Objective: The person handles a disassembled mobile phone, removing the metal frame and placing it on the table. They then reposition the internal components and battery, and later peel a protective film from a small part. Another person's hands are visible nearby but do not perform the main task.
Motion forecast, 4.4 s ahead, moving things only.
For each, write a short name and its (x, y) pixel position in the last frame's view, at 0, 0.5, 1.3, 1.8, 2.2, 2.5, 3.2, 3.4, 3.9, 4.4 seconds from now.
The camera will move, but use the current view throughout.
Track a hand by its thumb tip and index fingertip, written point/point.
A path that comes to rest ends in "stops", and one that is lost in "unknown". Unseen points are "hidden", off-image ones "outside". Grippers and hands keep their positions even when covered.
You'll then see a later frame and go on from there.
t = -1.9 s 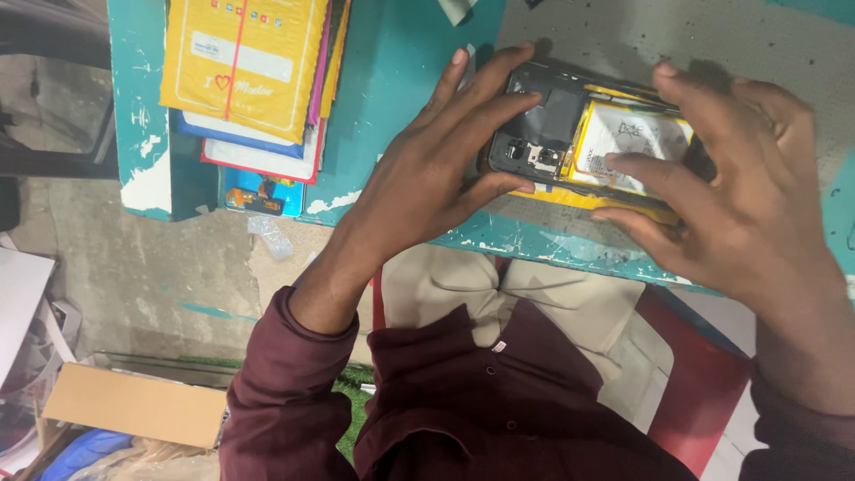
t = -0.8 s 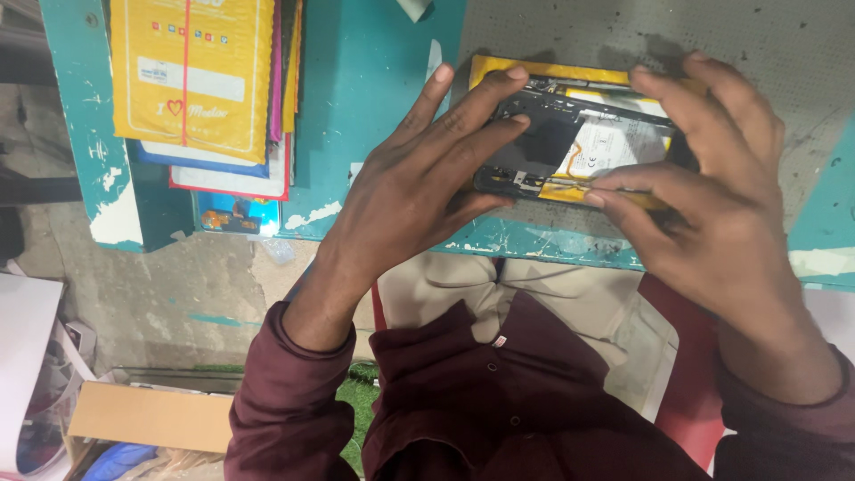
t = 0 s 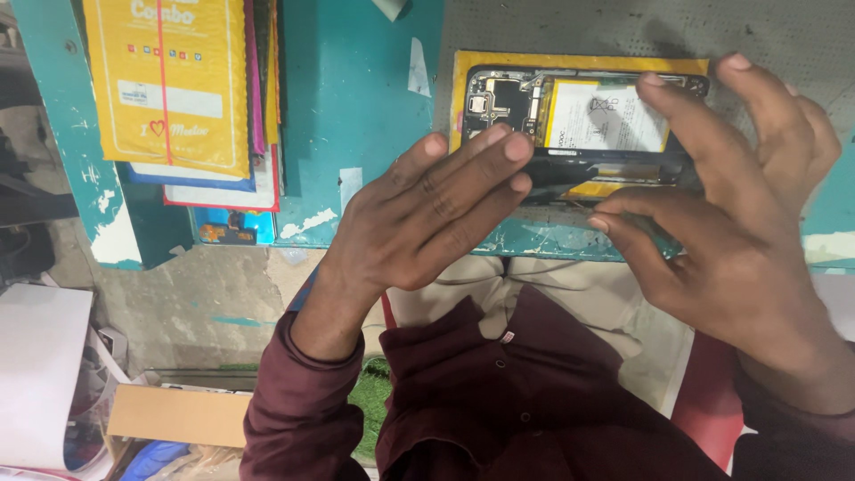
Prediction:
black phone frame: (581, 176) (589, 181) (588, 190) (585, 189) (591, 182) (597, 175) (517, 265) (436, 262) (404, 241) (410, 238)
left hand: (486, 193)/(522, 173) (487, 200)/(528, 185) (489, 210)/(531, 201) (490, 206)/(530, 196) (494, 198)/(532, 181) (514, 223)/(519, 166) (391, 333)/(482, 96) (312, 302)/(466, 146) (274, 231)/(406, 157) (287, 243)/(411, 143)
right hand: (600, 228)/(620, 209) (606, 225)/(625, 205) (607, 227)/(635, 204) (598, 235)/(628, 206) (601, 231)/(623, 189) (609, 245)/(638, 185) (663, 346)/(545, 291) (552, 269)/(467, 323) (575, 259)/(583, 232) (582, 211)/(596, 204)

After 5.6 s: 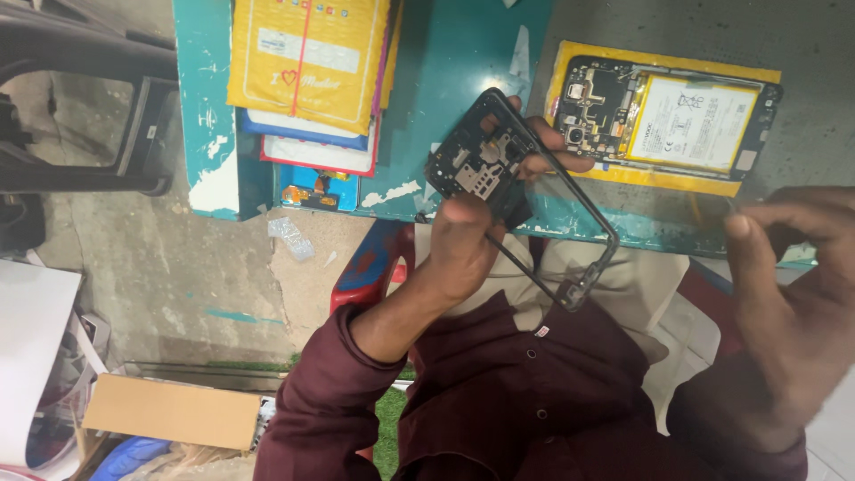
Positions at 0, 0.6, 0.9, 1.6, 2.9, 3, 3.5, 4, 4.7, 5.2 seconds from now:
black phone frame: (521, 200) (546, 209) (544, 211) (557, 218) (555, 203) (557, 205) (566, 215) (565, 212) (560, 210) (553, 206)
small orange flex cable: (711, 207) (565, 178) (561, 180) (568, 184) hidden hidden hidden hidden hidden hidden
left hand: (454, 213)/(540, 146) (525, 288)/(524, 131) (533, 291)/(547, 141) (571, 323)/(547, 154) (569, 250)/(545, 149) (578, 257)/(547, 149) (587, 296)/(558, 143) (563, 270)/(559, 143) (553, 246)/(554, 147) (533, 220)/(556, 160)
right hand: (728, 234)/(740, 231) (583, 186)/(584, 183) (582, 184)/(594, 184) (584, 175)/(600, 168) (578, 185)/(594, 182) (580, 186)/(597, 181) (593, 179)/(615, 184) (598, 183)/(618, 184) (593, 187)/(602, 180) (594, 190)/(593, 184)

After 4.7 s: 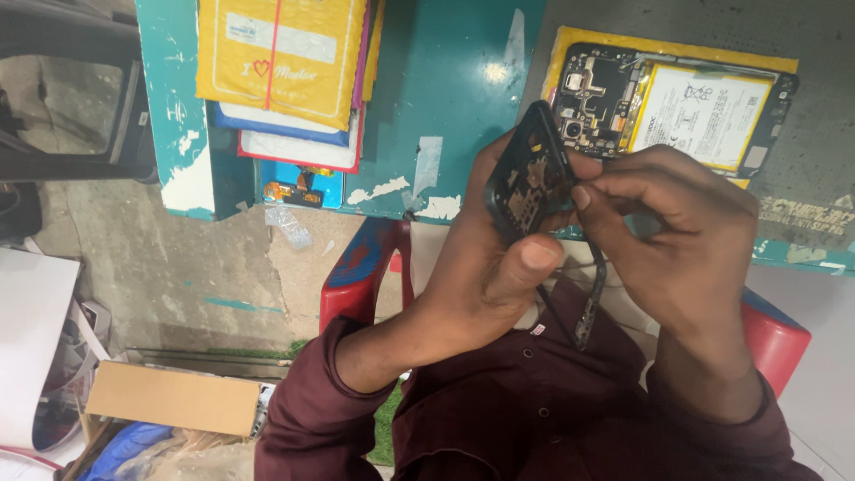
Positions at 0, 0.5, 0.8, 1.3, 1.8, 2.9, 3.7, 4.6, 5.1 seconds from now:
black phone frame: (548, 214) (541, 209) (543, 211) (560, 213) (568, 212) (766, 76) outside (683, 24) (692, 67)
left hand: (535, 256)/(543, 148) (515, 228)/(545, 161) (512, 233)/(543, 154) (534, 276)/(583, 143) (533, 272)/(581, 133) (592, 177)/(570, 55) (629, 43)/outside (637, 49)/(645, 13) (621, 84)/(635, 45)
right hand: (583, 189)/(592, 182) (584, 192)/(583, 186) (580, 196)/(586, 182) (602, 186)/(619, 165) (614, 190)/(634, 164) (850, 154)/(838, 114) outside (704, 65)/(707, 21) (691, 138)/(708, 91)

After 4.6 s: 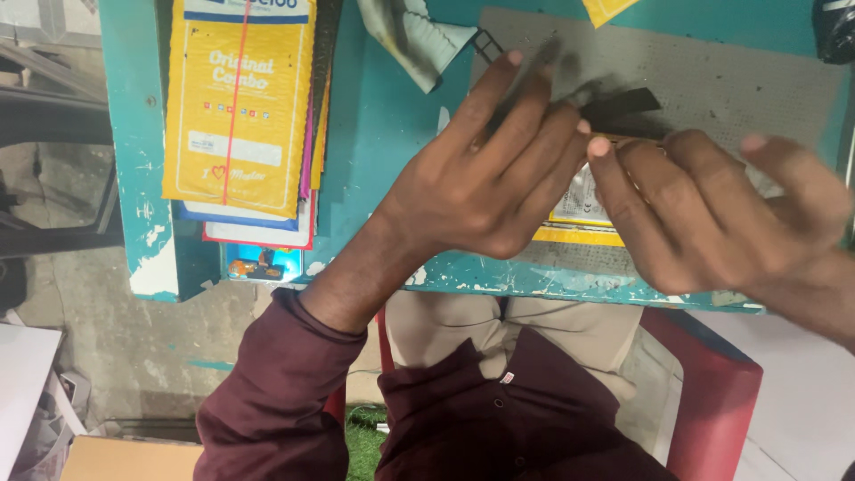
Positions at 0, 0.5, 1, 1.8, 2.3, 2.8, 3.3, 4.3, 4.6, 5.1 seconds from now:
black phone frame: (588, 127) (604, 157) (593, 169) (596, 187) (595, 184) (597, 189) (595, 185) (601, 177) stops
left hand: (552, 147)/(555, 119) (543, 174)/(552, 142) (545, 203)/(544, 173) (530, 246)/(559, 124) (533, 247)/(561, 130) (528, 252)/(560, 126) (533, 252)/(571, 120) (540, 239)/(555, 110) (540, 241)/(546, 104) (539, 245)/(546, 100)
right hand: (613, 157)/(608, 124) (615, 213)/(623, 174) (612, 239)/(602, 213) (600, 256)/(596, 229) (591, 253)/(597, 224) (611, 257)/(657, 227) (604, 266)/(646, 200) (613, 273)/(605, 196) (609, 264)/(596, 193) (615, 259)/(599, 182)

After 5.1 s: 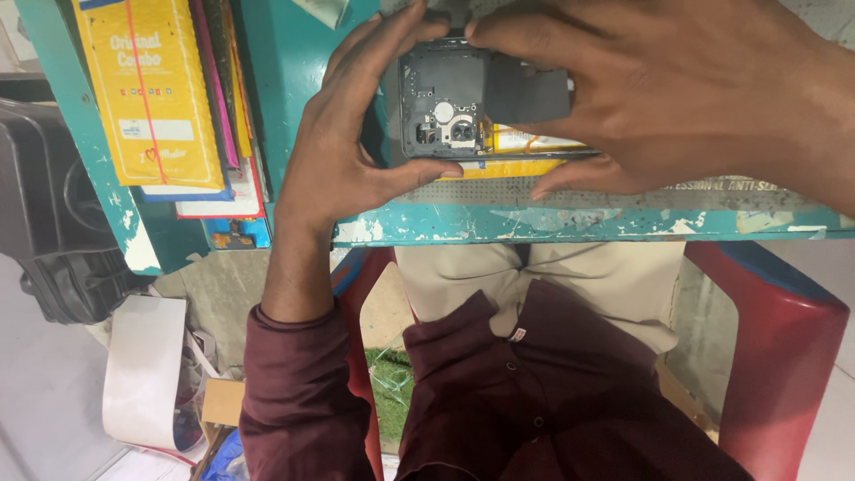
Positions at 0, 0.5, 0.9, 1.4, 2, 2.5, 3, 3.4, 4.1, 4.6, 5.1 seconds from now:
black phone frame: (518, 102) (518, 101) (526, 96) (524, 109) (584, 105) (712, 114) outside outside outside outside outside
left hand: (466, 187)/(404, 16) (464, 186)/(405, 16) (461, 177)/(403, 17) (464, 187)/(417, 25) (512, 190)/outside (617, 201)/outside (441, 148)/outside (433, 99)/outside (438, 117)/outside (439, 121)/outside (442, 121)/outside
right hand: (558, 195)/(525, 105) (557, 184)/(551, 94) (556, 182)/(553, 93) (563, 190)/(555, 107) (612, 189)/(576, 125) (698, 204)/(702, 120) (581, 89)/outside (531, 92)/(509, 4) (548, 97)/(525, 30) (559, 123)/(549, 25) (552, 129)/(515, 47)

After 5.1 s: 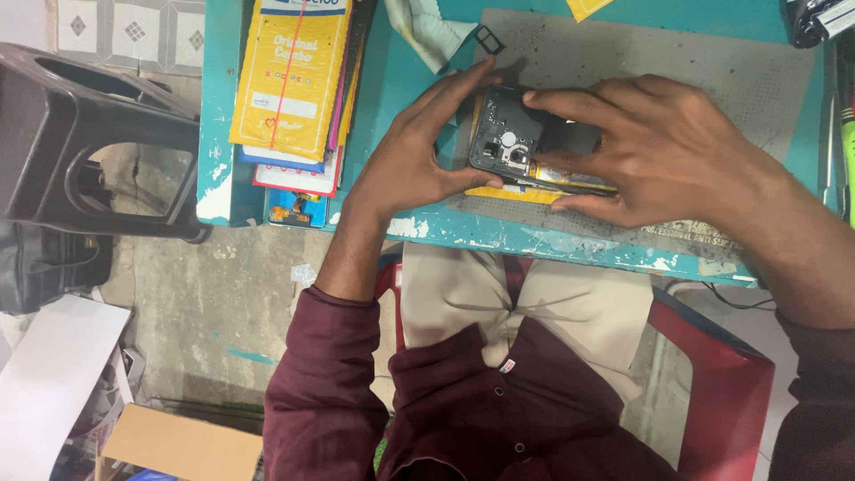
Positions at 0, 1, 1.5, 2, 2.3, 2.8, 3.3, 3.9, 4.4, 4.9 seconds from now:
black phone frame: (553, 142) (557, 144) (554, 149) (530, 215) (540, 304) (541, 228) (558, 153) (562, 142) stops
left hand: (502, 192)/(487, 56) (501, 192)/(485, 59) (499, 195)/(484, 64) (493, 251)/(482, 151) (513, 335)/(504, 256) (510, 260)/(507, 173) (515, 200)/(502, 78) (516, 190)/(507, 64) stops
right hand: (562, 208)/(548, 163) (574, 213)/(561, 169) (576, 220)/(548, 170) (555, 260)/(535, 231) (559, 343)/(537, 318) (568, 271)/(551, 242) (583, 216)/(572, 176) (588, 208)/(582, 169) (589, 205)/(582, 168) (588, 211)/(589, 168)

